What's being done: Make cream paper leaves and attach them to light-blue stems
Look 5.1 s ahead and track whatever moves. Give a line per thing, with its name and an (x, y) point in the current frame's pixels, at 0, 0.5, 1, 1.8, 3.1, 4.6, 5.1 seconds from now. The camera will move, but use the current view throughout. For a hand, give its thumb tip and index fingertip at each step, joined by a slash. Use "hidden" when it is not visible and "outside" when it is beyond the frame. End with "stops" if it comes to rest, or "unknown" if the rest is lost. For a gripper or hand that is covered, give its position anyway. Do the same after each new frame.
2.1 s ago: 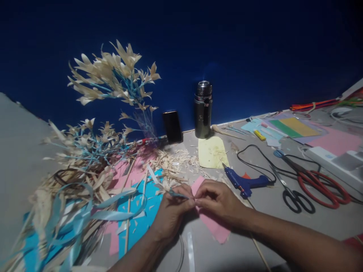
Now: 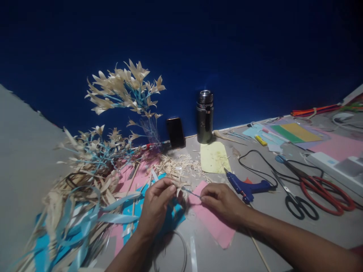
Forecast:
cream paper flower on a light-blue stem: (185, 190) (185, 188) (187, 192) (189, 194) (188, 200) hidden hidden
left hand: (176, 185)/(177, 189) (177, 181)/(176, 189) (188, 190)/(183, 193) (188, 191)/(186, 197) (192, 201)/(194, 205) unknown
right hand: (204, 199)/(204, 206) (204, 200)/(204, 207) (203, 201)/(203, 208) (198, 205)/(201, 214) (202, 197)/(200, 199) (233, 163)/(232, 173) (194, 151)/(195, 149)

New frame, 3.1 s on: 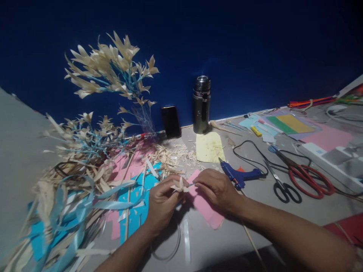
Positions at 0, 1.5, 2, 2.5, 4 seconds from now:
small cream paper leaf: hidden hidden hidden (186, 151) (197, 187)
right hand: (196, 185)/(194, 187) (228, 153)/(226, 162) (189, 141)/(190, 139) (184, 146)/(185, 151) (200, 185)/(200, 189)

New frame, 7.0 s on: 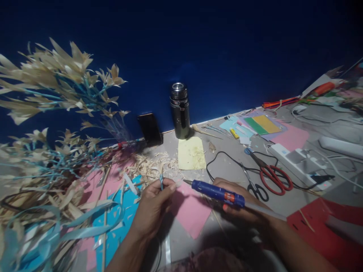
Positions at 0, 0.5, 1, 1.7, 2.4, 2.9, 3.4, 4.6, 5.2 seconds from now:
cream paper flower on a light-blue stem: (162, 184) (162, 184) (160, 184) (165, 187) (171, 191) (171, 193) (169, 197) (169, 195) (168, 194)
blue hot glue gun: (218, 194) (212, 195) (210, 188) (207, 178) (224, 181) stops
small cream paper leaf: (177, 186) (177, 185) (176, 185) (178, 185) (182, 190) (197, 179) hidden (183, 186) (175, 188)
left hand: (177, 184)/(171, 189) (178, 184)/(172, 190) (176, 185)/(171, 190) (182, 185)/(176, 194) (177, 189)/(183, 197) (173, 195)/(171, 197) (172, 200)/(169, 195) (170, 199)/(168, 193) (167, 196)/(168, 193)
right hand: (223, 210)/(212, 201) (220, 209)/(213, 203) (214, 200)/(212, 197) (212, 181)/(206, 180) (191, 188)/(187, 192) (197, 178)/(199, 184) unknown

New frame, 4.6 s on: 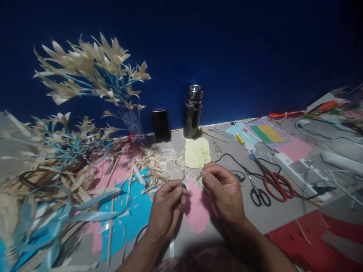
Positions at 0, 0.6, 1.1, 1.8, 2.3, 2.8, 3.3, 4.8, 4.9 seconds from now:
cream paper flower on a light-blue stem: (183, 185) (181, 184) (181, 185) (180, 185) (173, 190) (178, 192) (179, 191) (181, 189) (183, 189)
small cream paper leaf: (199, 177) (190, 179) (183, 181) (182, 183) hidden hidden hidden hidden hidden
left hand: (184, 189)/(181, 184) (182, 185)/(180, 184) (181, 187)/(180, 184) (180, 186)/(180, 190) (174, 195)/(176, 198) (177, 192)/(179, 196) (180, 194)/(179, 189) (187, 196)/(181, 187) (187, 195)/(182, 187)
right hand: (202, 175)/(203, 179) (193, 177)/(193, 182) (188, 178)/(187, 183) (188, 183)/(185, 184) (187, 189)/(183, 190) (191, 192)/(188, 191) (183, 201)/(182, 205) (187, 198)/(185, 205) (188, 197)/(186, 203)

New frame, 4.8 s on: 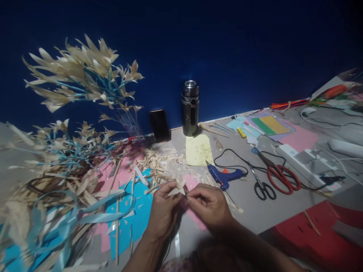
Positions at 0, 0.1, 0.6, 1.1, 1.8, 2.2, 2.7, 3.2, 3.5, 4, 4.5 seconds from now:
left hand: (188, 195)/(182, 186) (188, 194)/(183, 186) (185, 188)/(183, 191) (183, 186)/(176, 186) (179, 186)/(172, 182) (178, 187)/(170, 183) (179, 190)/(175, 186) (180, 194)/(182, 193) (179, 196)/(182, 193) stops
right hand: (188, 196)/(187, 204) (190, 195)/(187, 202) (187, 198)/(184, 200) (181, 199)/(182, 203) (180, 198)/(181, 201) (179, 199)/(181, 203) (183, 188)/(185, 188) (182, 190)/(189, 191) stops

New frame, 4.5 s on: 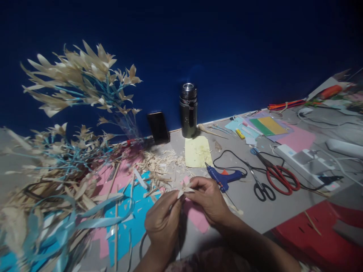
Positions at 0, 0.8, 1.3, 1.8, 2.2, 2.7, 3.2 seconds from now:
cream paper flower on a light-blue stem: (184, 190) (184, 190) (182, 189) (175, 190) (177, 195) (176, 190) (172, 192)
left hand: (179, 199)/(181, 196) (179, 196)/(181, 195) (177, 194)/(176, 193) (178, 187)/(173, 188) (179, 189)/(176, 195) (179, 186)/(176, 189) (171, 184)/(170, 188)
right hand: (182, 195)/(190, 193) (183, 195)/(187, 192) (183, 190)/(185, 189) (178, 205)/(180, 209) (179, 205)/(183, 211) (179, 203)/(182, 209) (178, 205)/(178, 210)

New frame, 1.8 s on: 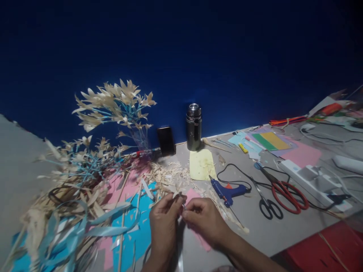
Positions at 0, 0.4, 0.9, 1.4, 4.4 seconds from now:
cream paper flower on a light-blue stem: (181, 199) (183, 204) (182, 200) (178, 201) (232, 131)
left hand: (184, 196)/(179, 198) (185, 198)/(182, 205) (185, 195)/(182, 199) (178, 193)/(177, 197) unknown
right hand: (183, 216)/(185, 220) (185, 215)/(188, 221) (184, 213)/(187, 220) (183, 216)/(183, 221) (239, 146)/(240, 143)

